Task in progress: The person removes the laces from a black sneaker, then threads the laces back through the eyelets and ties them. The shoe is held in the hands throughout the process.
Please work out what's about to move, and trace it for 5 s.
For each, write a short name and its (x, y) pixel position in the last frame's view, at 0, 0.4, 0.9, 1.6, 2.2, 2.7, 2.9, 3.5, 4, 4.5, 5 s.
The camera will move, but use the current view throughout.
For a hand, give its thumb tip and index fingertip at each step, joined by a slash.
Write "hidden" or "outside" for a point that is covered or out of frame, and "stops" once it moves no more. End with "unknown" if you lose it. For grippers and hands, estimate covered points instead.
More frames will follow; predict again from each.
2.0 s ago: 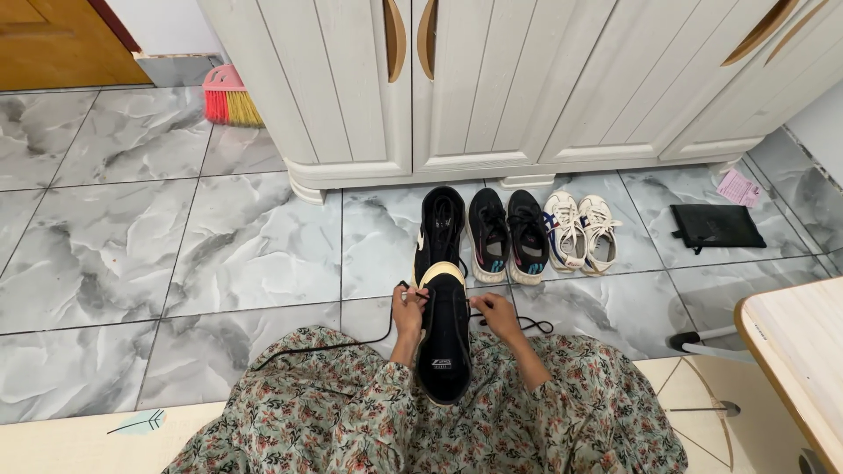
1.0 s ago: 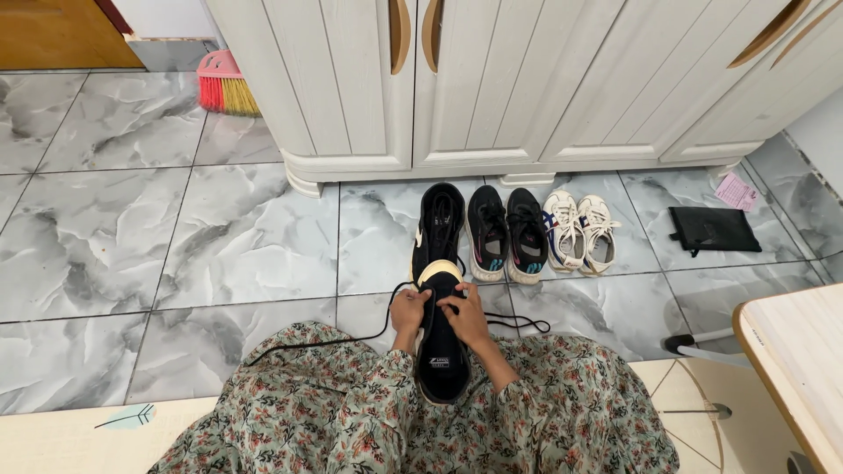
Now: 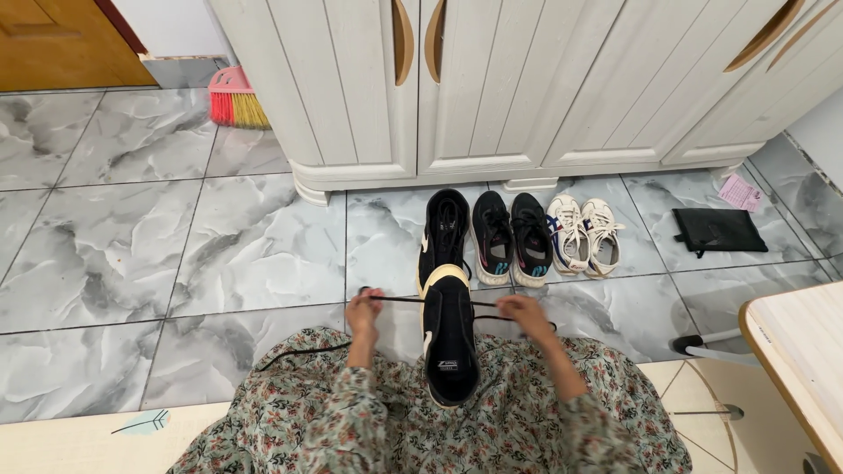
black sneaker with cream toe cap: (449, 337) (449, 337) (449, 337) (449, 337) (449, 337) (449, 337) (449, 337) (450, 334) (449, 345) (449, 345) (454, 354)
black shoelace: (414, 300) (416, 304) (416, 309) (461, 278) (471, 275) (416, 302) (412, 301) (368, 295) (467, 298) (483, 271) (482, 284)
left hand: (367, 287)/(371, 285) (265, 314)/(272, 306) (119, 375)/(126, 361) (445, 276)/(453, 280) (450, 289)/(454, 295) (264, 280)/(274, 288) (269, 267)/(279, 275) (189, 273)/(203, 275) (433, 269)/(448, 268) (477, 250)/(491, 254) (472, 281)/(496, 289)
right hand: (499, 300)/(494, 299) (618, 286)/(608, 277) (712, 291)/(718, 277) (475, 268)/(466, 253) (495, 255)/(491, 257) (585, 258)/(577, 255) (490, 307)/(489, 308) (466, 334)/(480, 338) (474, 286)/(469, 278) (504, 267)/(499, 251) (443, 281)/(441, 280)

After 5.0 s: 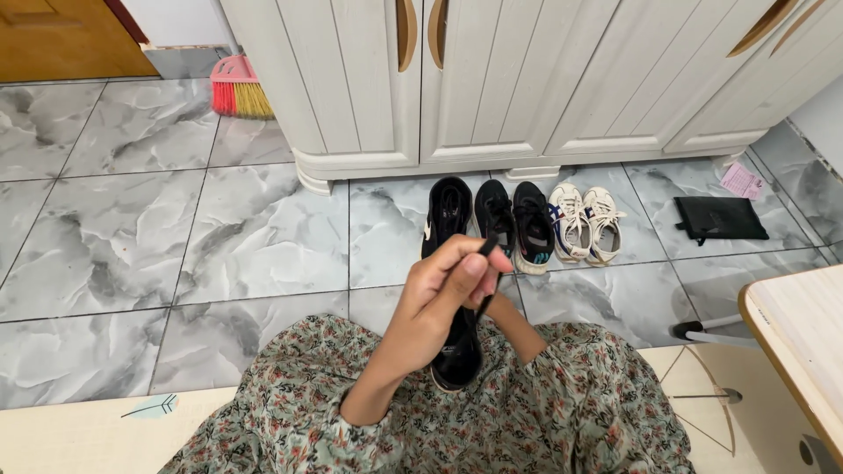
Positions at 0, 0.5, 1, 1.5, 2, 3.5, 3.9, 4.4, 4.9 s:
black sneaker with cream toe cap: (458, 340) (455, 322) (446, 323) (449, 317) (450, 324) stops
black shoelace: (487, 263) (458, 234) (419, 210) (364, 300) (397, 308) (452, 264) (460, 261) (466, 268) (466, 267)
left hand: (477, 260)/(501, 268) (453, 250)/(476, 249) (415, 222)/(445, 216) (321, 208)/(331, 182) (452, 280)/(453, 278) (455, 265)/(467, 262) (459, 272)/(472, 273) (463, 281)/(475, 283) (462, 284)/(471, 291)
right hand: (446, 269)/(445, 268) (458, 274)/(458, 265) (440, 325)/(466, 287) (459, 313)/(471, 291) (460, 265)/(444, 272) (462, 286)/(462, 282) (465, 267)/(463, 262) (480, 255)/(471, 256) (470, 264)/(462, 255)

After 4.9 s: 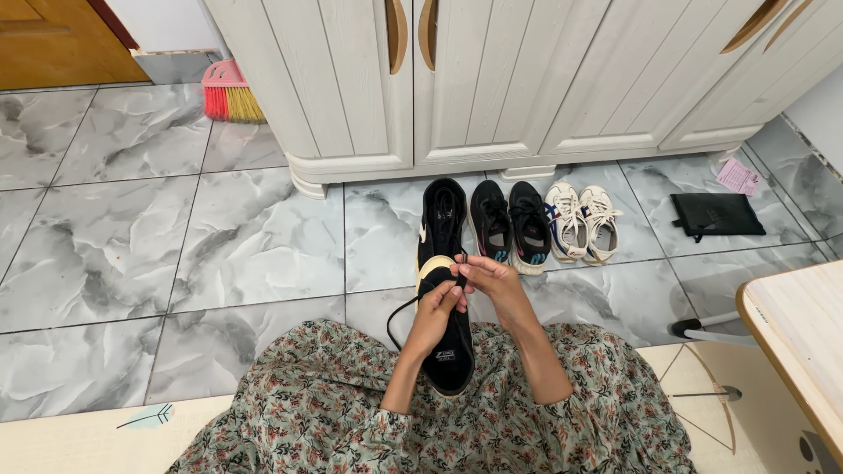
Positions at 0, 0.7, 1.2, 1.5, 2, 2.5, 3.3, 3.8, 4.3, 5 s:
black shoelace: (461, 271) (408, 286) (360, 282) (337, 293) (325, 332) (360, 325) (396, 288) (384, 283) (426, 282) (434, 278)
left hand: (458, 288)/(467, 295) (380, 236)/(395, 240) (301, 234)/(319, 239) (240, 248)/(258, 251) (175, 284)/(195, 285) (305, 233)/(321, 235) (272, 292)/(271, 290) (259, 319)/(263, 315) (418, 299)/(428, 307) (415, 293)/(423, 289)
right hand: (465, 269)/(457, 259) (461, 295)/(455, 296) (456, 324)/(444, 293) (463, 298)/(464, 280) (465, 290)/(470, 294) (386, 280)/(358, 270) (499, 274)/(503, 295) (469, 245)/(469, 266) (432, 243)/(435, 264) (447, 253)/(450, 274)

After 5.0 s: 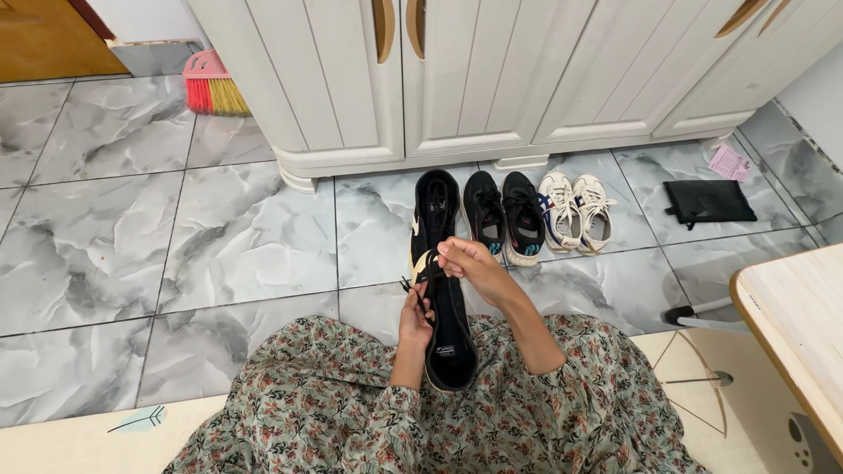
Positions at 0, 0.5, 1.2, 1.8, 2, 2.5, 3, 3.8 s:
black shoelace: (429, 270) (430, 267) (411, 275) (412, 307) (411, 320) (404, 354) (428, 325) (490, 312)
left hand: (411, 285)/(419, 281) (407, 283)/(415, 283) (420, 293)/(426, 293) (374, 282)/(366, 285) (412, 285)/(417, 297) (429, 300)/(442, 309) (431, 320)/(438, 324) (492, 361)/(486, 345)
right hand: (443, 246)/(445, 266) (448, 240)/(449, 261) (398, 244)/(400, 263) (422, 279)/(421, 294) (420, 313)/(417, 323) (397, 401)/(399, 392) (446, 293)/(441, 294) (490, 296)/(494, 303)

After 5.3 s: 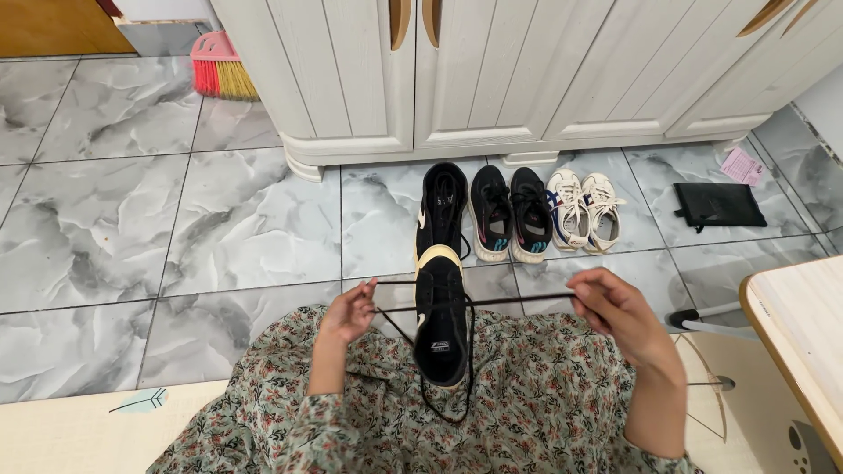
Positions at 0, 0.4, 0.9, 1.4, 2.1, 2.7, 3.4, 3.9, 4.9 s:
black shoelace: (469, 303) (402, 289) (378, 306) (383, 306) (470, 294) (495, 290) (516, 282) (509, 280) (459, 233)
left hand: (364, 282)/(374, 280) (290, 309)/(302, 302) (423, 290)/(421, 279) (433, 290)/(429, 292) (425, 291)/(418, 290) (476, 285)/(477, 279) (503, 286)/(511, 266) (481, 275)/(473, 238) (416, 167)/(419, 159)
right hand: (581, 290)/(568, 286) (452, 273)/(443, 265) (448, 291)/(460, 293) (456, 286)/(463, 290) (471, 291)/(475, 300) (512, 288)/(512, 300) (513, 278)/(516, 299) (539, 274)/(537, 292) (531, 321)/(527, 326)

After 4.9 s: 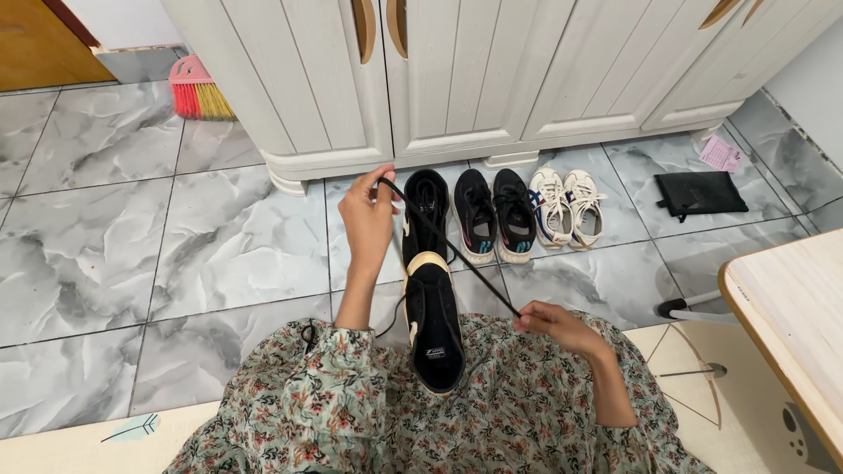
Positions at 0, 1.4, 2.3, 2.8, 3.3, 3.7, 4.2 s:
black sneaker with cream toe cap: (433, 324) (436, 322) (433, 324) (430, 325) (427, 323) (416, 330) (419, 329)
black shoelace: (441, 237) (395, 293) (466, 275) (452, 270) (458, 273) (439, 276) (442, 274)
left hand: (391, 175)/(394, 167) (439, 299)/(446, 293) (432, 303)/(435, 302) (434, 306)/(434, 305) (418, 302)/(420, 301) (407, 316)/(409, 311) (417, 314)/(403, 303)
right hand: (520, 320)/(517, 325) (452, 289)/(454, 277) (527, 220)/(519, 231) (429, 207)/(416, 209) (517, 205)/(513, 220) (494, 228)/(492, 240) (477, 242)/(472, 251)

